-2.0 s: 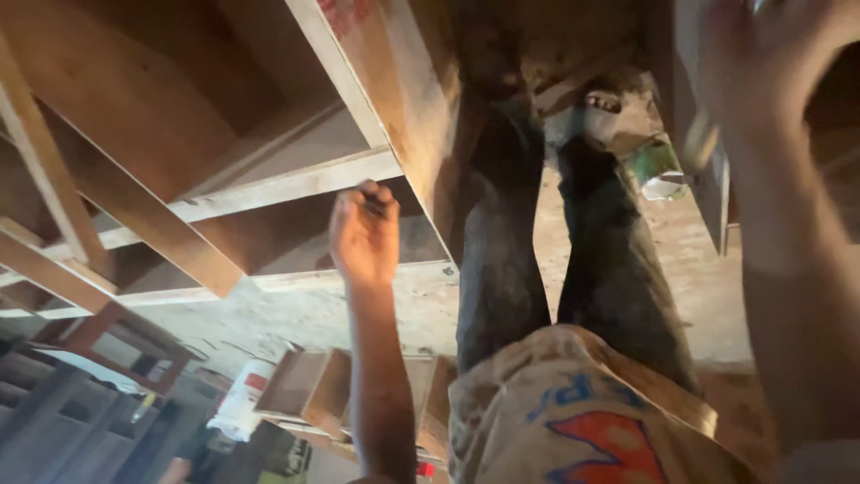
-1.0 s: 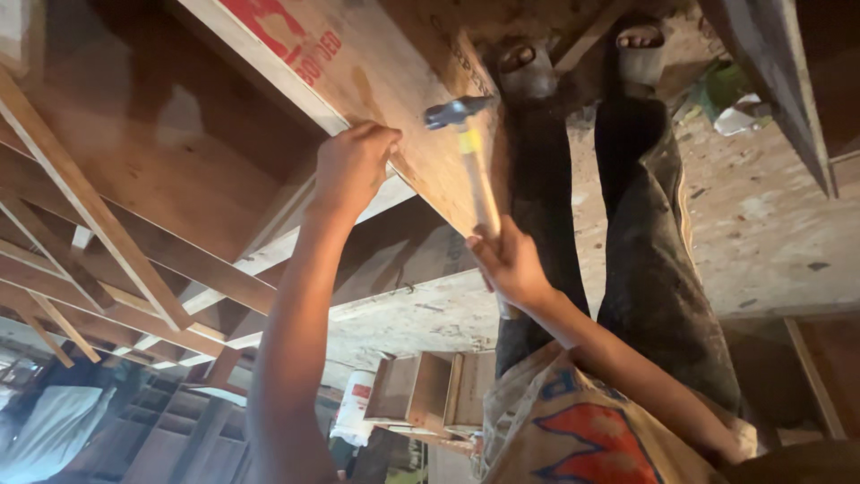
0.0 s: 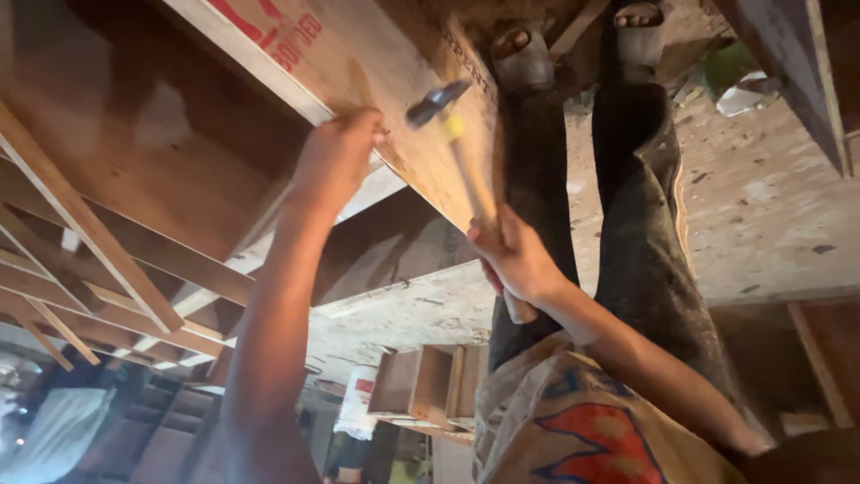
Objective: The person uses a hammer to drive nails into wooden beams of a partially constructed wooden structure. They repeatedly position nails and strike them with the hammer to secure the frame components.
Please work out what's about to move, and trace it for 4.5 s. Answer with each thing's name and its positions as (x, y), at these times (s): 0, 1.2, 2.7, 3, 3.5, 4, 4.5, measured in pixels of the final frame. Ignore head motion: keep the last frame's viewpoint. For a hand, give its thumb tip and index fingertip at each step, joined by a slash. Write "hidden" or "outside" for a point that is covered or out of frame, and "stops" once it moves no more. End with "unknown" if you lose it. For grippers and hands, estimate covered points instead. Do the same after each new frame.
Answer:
hammer with yellow-taped wooden handle: (469, 175) (469, 165) (703, 182) (844, 60) (684, 45) (584, 48) hidden
left hand: (378, 131)/(373, 120) (352, 78)/(354, 79) (292, 93)/(311, 97) (315, 228)/(325, 220) (419, 157)/(419, 151) (438, 149)/(441, 142) (441, 140)/(446, 130)
right hand: (474, 228)/(479, 229) (453, 228)/(457, 225) (638, 222)/(645, 208) (720, 65)/(730, 34) (642, 20)/outside (548, 10)/outside outside

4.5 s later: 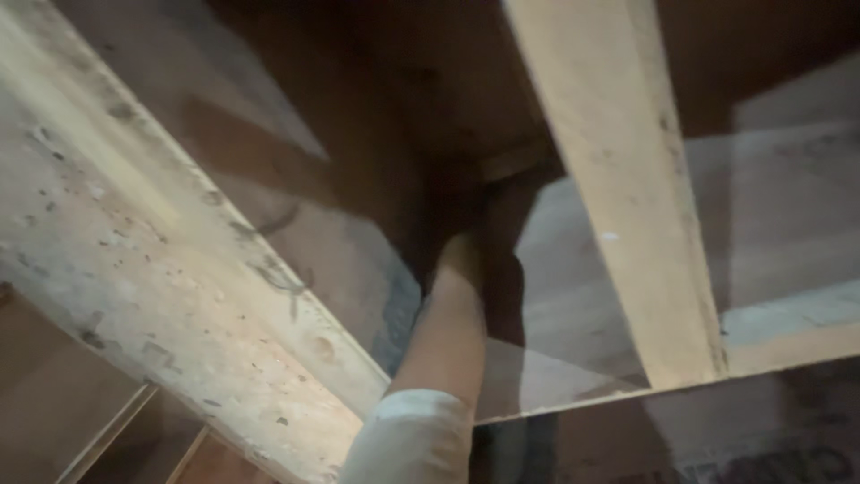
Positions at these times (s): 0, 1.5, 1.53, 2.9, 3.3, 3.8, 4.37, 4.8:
hammer with yellow-taped wooden handle: hidden (756, 477) (781, 472) outside outside outside (687, 432) (693, 424)
short pale wooden batten: hidden (437, 318) (458, 331) (490, 374) (527, 370) (557, 380) stops
left hand: (442, 170)/(452, 170) (449, 344)/(440, 336) (468, 367)/(449, 358) (515, 425)/(494, 400) (536, 431)/(499, 379) (559, 436)/(527, 388) (555, 432)/(523, 390) (553, 432)/(524, 388)
right hand: (813, 347)/(832, 342) (704, 419)/(709, 410) (697, 423)/(702, 414) outside outside outside (678, 479)/(720, 471) outside/(701, 482)

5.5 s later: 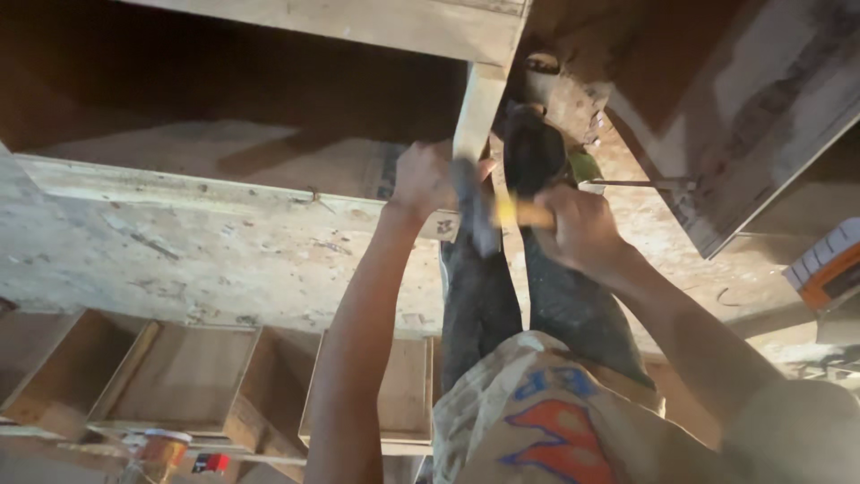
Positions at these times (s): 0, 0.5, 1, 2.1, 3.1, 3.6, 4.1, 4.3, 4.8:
hammer with yellow-taped wooden handle: (521, 214) (511, 194) (513, 252) (582, 217) (393, 190) (411, 151) (422, 162) (425, 151) (380, 177)
short pale wooden batten: (474, 128) (479, 143) (474, 135) (468, 150) (481, 140) stops
left hand: (485, 175)/(462, 163) (493, 175)/(465, 157) (488, 176)/(463, 167) (497, 90)/(487, 78) (348, 150)/(342, 171) (366, 144)/(356, 157) (377, 138)/(365, 154) (380, 136)/(367, 154) (401, 150)/(379, 148)
right hand: (531, 217)/(537, 201) (522, 216)/(530, 204) (507, 233)/(518, 217) (565, 244)/(576, 241) (373, 226)/(382, 231) (379, 159)/(376, 171) (383, 178)/(387, 186) (393, 169)/(394, 179) (373, 228)/(366, 225)

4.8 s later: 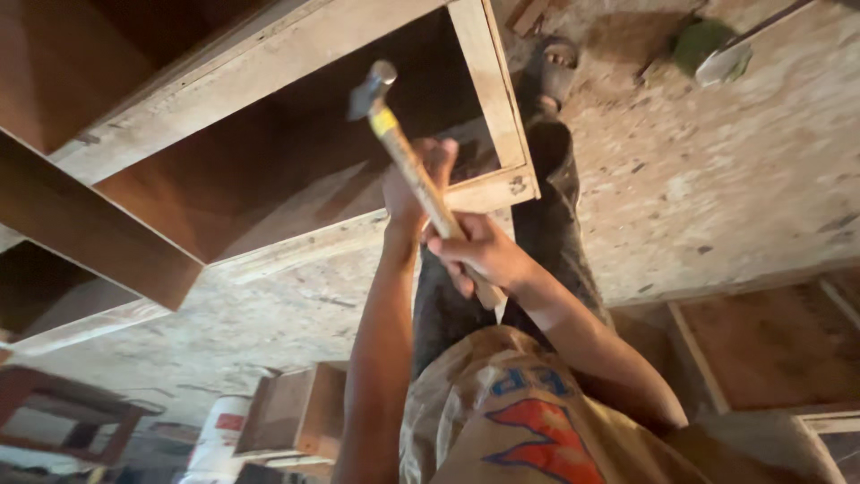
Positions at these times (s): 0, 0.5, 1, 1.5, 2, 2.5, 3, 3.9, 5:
hammer with yellow-taped wooden handle: (422, 184) (435, 166) (416, 166) (486, 149) (507, 227) (596, 239) (618, 228) (602, 216) (599, 214)
short pale wooden batten: (488, 83) (471, 101) (460, 98) (477, 104) (473, 96) (492, 80) (517, 69) stops
left hand: (447, 145)/(433, 153) (509, 106)/(502, 110) (503, 102)/(499, 100) (506, 109)/(504, 122) (497, 107)/(488, 92) (507, 141)/(491, 96) (467, 114)/(469, 124) (462, 160)/(470, 142) (506, 158)/(517, 168)
right hand: (435, 238)/(432, 237) (444, 243)/(431, 251) (448, 246)/(451, 197) (499, 216)/(504, 183) (514, 273)/(521, 249) (584, 281)/(595, 276) (594, 270)/(603, 264) (576, 262)/(582, 253) (571, 261)/(579, 252)

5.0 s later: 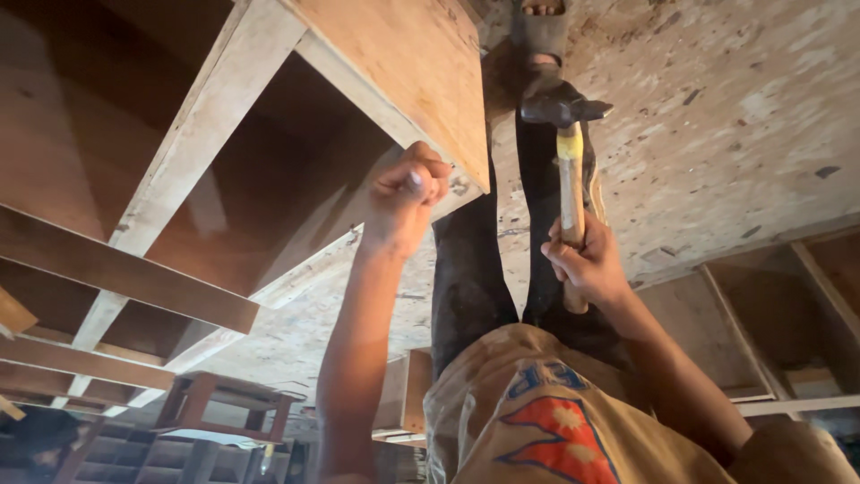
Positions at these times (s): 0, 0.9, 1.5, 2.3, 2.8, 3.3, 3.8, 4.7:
hammer with yellow-taped wooden handle: (571, 192) (568, 165) (596, 142) (551, 170) (537, 195) (566, 190) (563, 202) (566, 211)
short pale wooden batten: (368, 97) (368, 97) (368, 97) (368, 97) (368, 97) (368, 97) (390, 116) (414, 126)
thin metal nail: hidden hidden (521, 248) (478, 179) (457, 144) (452, 135) stops
left hand: (418, 174)/(444, 175) (462, 229)/(483, 235) (500, 288)/(521, 238) (438, 145)/(450, 138) (439, 143)/(454, 109) (370, 118)/(362, 108) (384, 92)/(392, 83) (391, 84)/(392, 68)
right hand: (548, 246)/(556, 235) (526, 239)/(534, 226) (524, 249)/(544, 217) (524, 246)/(536, 234) (527, 247)/(520, 239) (558, 240)/(542, 231) (553, 248)/(544, 240) (552, 264)/(559, 247)

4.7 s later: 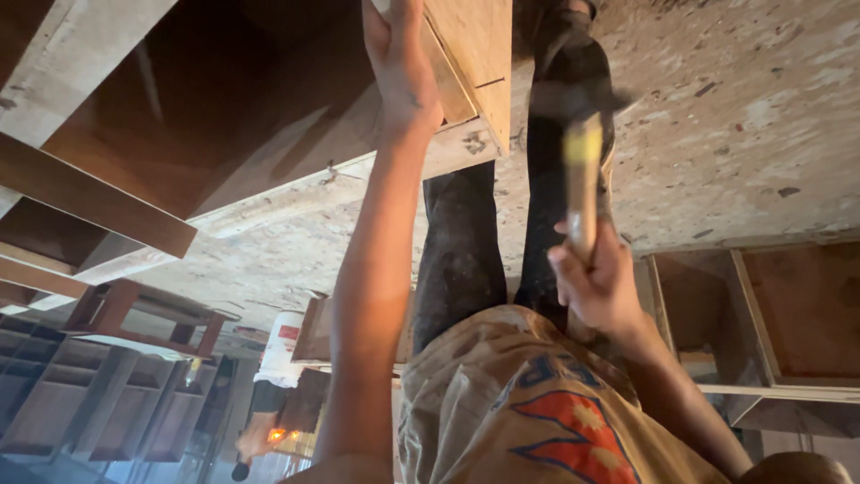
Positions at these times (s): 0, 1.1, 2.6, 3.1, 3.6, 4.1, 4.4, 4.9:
hammer with yellow-taped wooden handle: (582, 195) (525, 214) (533, 210) (532, 215) (501, 203) (531, 224) (571, 175) (588, 166)
short pale wooden batten: (437, 56) (436, 55) (419, 30) (429, 37) (431, 33) (424, 30) (406, 28) (398, 14)
left hand: outside (408, 10)/outside (460, 75)/(459, 25) (415, 18)/outside outside (427, 1)/outside (432, 13)/(416, 9) (421, 22)/(401, 3)
right hand: (555, 251)/(565, 233) (527, 250)/(540, 223) (535, 254)/(547, 226) (531, 256)/(546, 227) (514, 235)/(524, 204) (524, 252)/(535, 226) (545, 238)/(542, 215) (547, 238)/(544, 233)

